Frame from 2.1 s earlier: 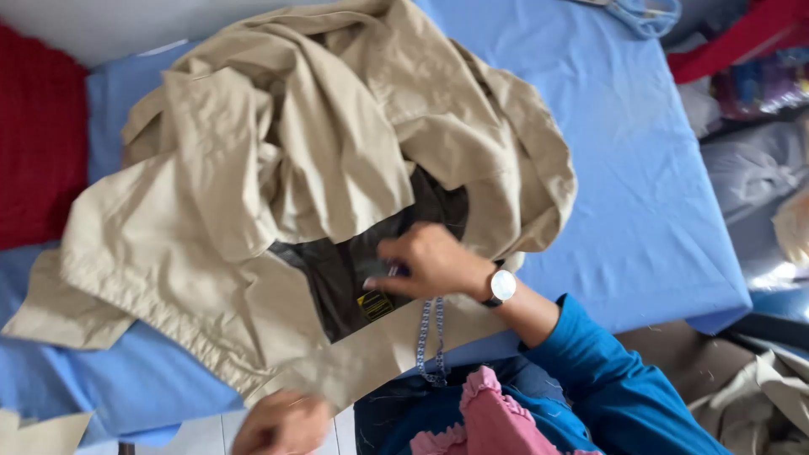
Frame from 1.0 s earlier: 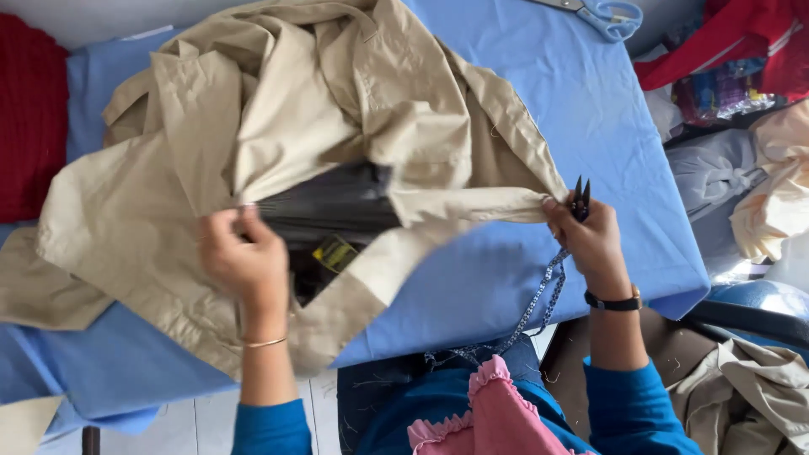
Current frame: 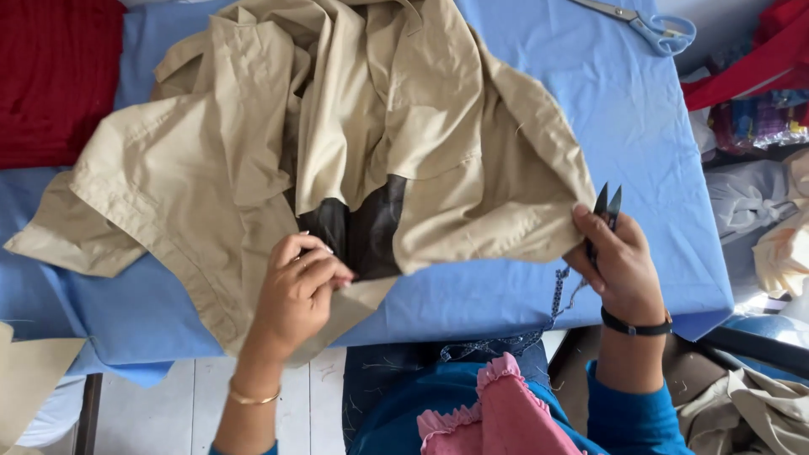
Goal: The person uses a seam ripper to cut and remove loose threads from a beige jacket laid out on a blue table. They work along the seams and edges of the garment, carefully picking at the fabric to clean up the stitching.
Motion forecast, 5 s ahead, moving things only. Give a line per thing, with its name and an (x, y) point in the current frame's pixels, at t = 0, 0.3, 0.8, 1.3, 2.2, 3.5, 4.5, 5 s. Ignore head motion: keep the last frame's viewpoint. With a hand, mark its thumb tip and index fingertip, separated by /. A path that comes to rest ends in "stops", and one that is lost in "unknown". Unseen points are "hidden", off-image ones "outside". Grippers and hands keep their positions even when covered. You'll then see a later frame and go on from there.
beige jacket: (329, 158) (324, 164) (325, 167) (328, 178) (330, 175) (336, 180) stops
black thread snips on a lanyard: (604, 217) (555, 253) (526, 285) (565, 318) (537, 271) (419, 244) (483, 292) (586, 333)
left hand: (351, 271)/(348, 281) (373, 269)/(372, 265) (424, 254)/(404, 200) (407, 232)/(405, 232) (396, 232)/(396, 232) (397, 241)/(396, 246) (333, 331)/(345, 325) outside
right hand: (579, 207)/(577, 249) (526, 260)/(533, 280) (487, 291)/(508, 320) (527, 286)/(528, 281) (510, 269)/(505, 275) (421, 249)/(430, 248) (495, 289)/(485, 277) (553, 331)/(567, 347)

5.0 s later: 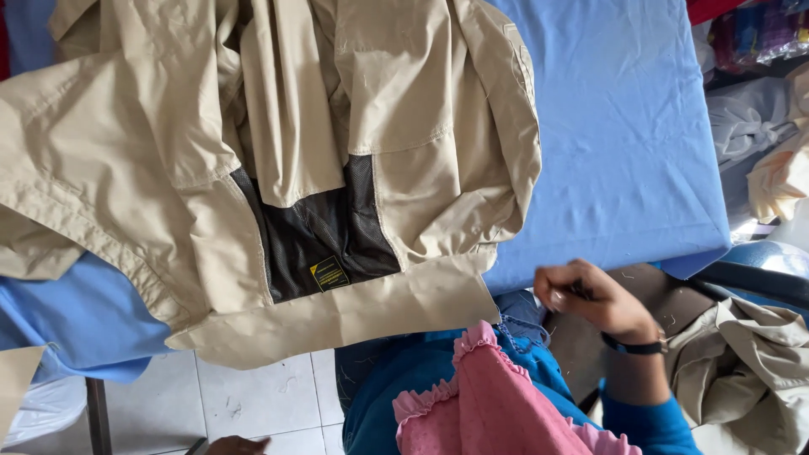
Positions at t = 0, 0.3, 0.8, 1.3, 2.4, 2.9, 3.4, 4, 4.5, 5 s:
black thread snips on a lanyard: (579, 291) (599, 272) (514, 167) (489, 230) (465, 235) (452, 249) (448, 249) (460, 255) (469, 257) (516, 337)
left hand: outside/(273, 432) (337, 386)/(328, 387) (504, 283)/(453, 220) (400, 258)/(413, 248) (401, 246)/(409, 243) (403, 249)/(415, 247) (407, 257)/(416, 254) (412, 260)/(420, 254) (426, 261)/(432, 258) (446, 273)/(446, 263)
right hand: (543, 293)/(559, 307) (555, 271)/(557, 268) (486, 169)/(498, 188) (450, 219)/(448, 191) (426, 237)/(431, 212) (435, 255)/(448, 235) (434, 253)/(444, 241) (445, 258)/(449, 248) (432, 248)/(434, 249) (500, 339)/(502, 336)

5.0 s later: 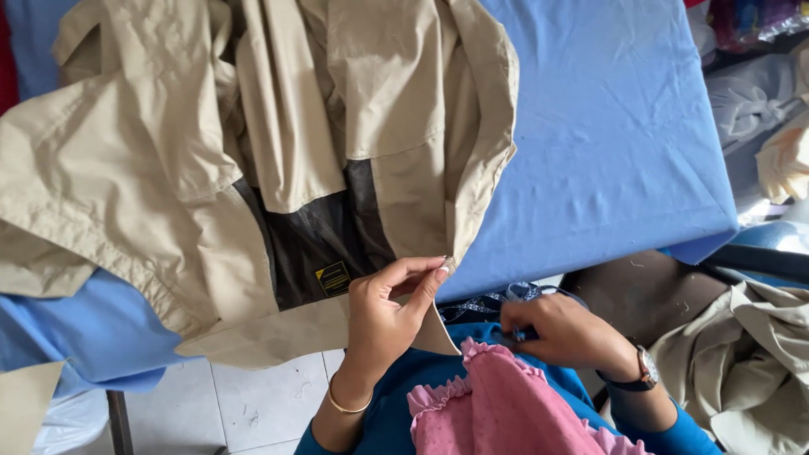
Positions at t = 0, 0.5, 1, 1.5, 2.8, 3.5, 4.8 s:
beige jacket: (286, 152) (292, 147) (295, 146) (300, 145) (312, 144) stops
black thread snips on a lanyard: (521, 334) (495, 279) (486, 284) (493, 282) (502, 286) (503, 287) (493, 288)
left hand: (444, 273)/(444, 263) (462, 277)/(458, 265) (452, 269)/(449, 273) (460, 279)/(458, 271) (459, 272)/(459, 285) stops
right hand: (505, 336)/(507, 333) (456, 277)/(459, 263) (460, 273)/(463, 269) (473, 279)/(468, 271) (482, 297)/(491, 279) (482, 296)/(490, 279) (481, 295)/(494, 297)

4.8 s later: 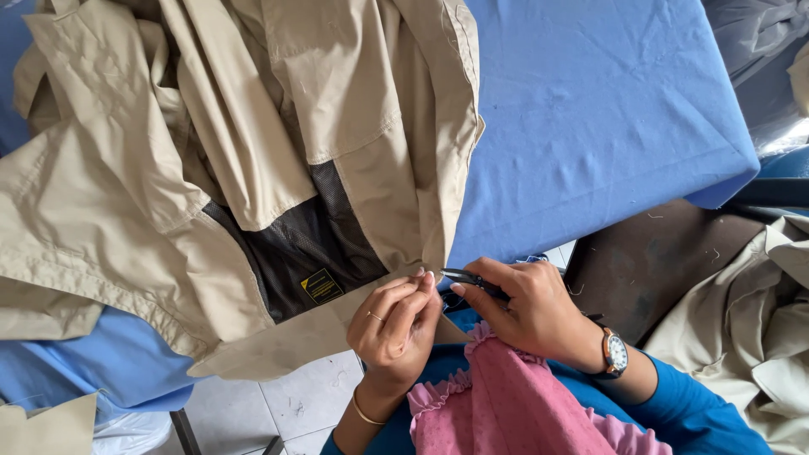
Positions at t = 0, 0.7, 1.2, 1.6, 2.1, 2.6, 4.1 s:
beige jacket: (249, 162) (252, 162) (250, 165) (248, 166) (246, 168) (248, 169) (252, 186)
black thread snips on a lanyard: (473, 281) (471, 286) (469, 281) (470, 282) (466, 279) (533, 322) hidden
left hand: (430, 274)/(433, 283) (434, 275)/(434, 287) (433, 277)/(431, 287) (434, 276)/(432, 287) (437, 288)/(426, 279) (394, 275)/(380, 268) (458, 335)/(462, 312)
right hand: (459, 290)/(476, 290) (461, 299)/(472, 287) (463, 292)/(477, 288) (465, 295)/(474, 291) (455, 287)/(432, 268) (508, 344)/(514, 352) outside

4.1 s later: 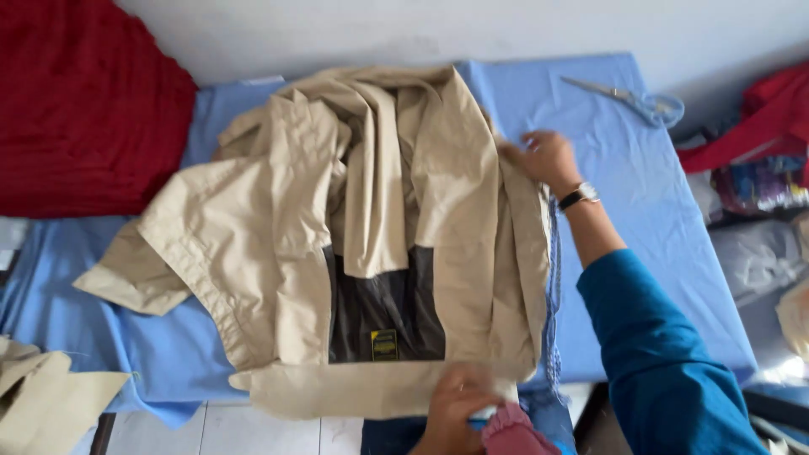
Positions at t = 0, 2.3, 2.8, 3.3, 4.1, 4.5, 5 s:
beige jacket: (360, 240) (364, 28) (401, 152) (408, 214) (377, 240) (367, 242) (367, 242)
black thread snips on a lanyard: hidden hidden (774, 263) (715, 309) hidden hidden (513, 308)
left hand: (498, 415)/(501, 399) outside (45, 175)/(82, 192) (199, 322)/(209, 318) (185, 337)/(177, 351) (172, 334)/(150, 336) (343, 315)/(331, 284)

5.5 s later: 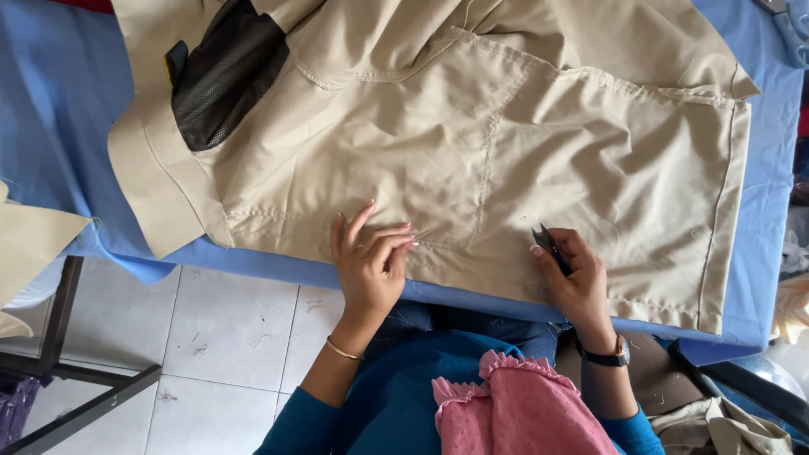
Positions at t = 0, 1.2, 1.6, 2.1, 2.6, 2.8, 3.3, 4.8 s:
black thread snips on a lanyard: (551, 248) (422, 250) (429, 247) (415, 247) (420, 248) (454, 243) (540, 231) (557, 228)
left hand: (417, 238)/(411, 241) (394, 237)/(386, 246) (409, 250)/(381, 231) (394, 245)/(390, 246) (392, 258)/(395, 264) (336, 324)/(340, 347) (357, 250)/(349, 233) (335, 219)/(337, 230)
right hand: (538, 249)/(542, 237) (416, 260)/(429, 254) (421, 253)/(435, 251) (412, 258)/(428, 251) (416, 254)/(427, 251) (498, 238)/(492, 241) (542, 229)/(529, 237) (558, 225)/(548, 227)

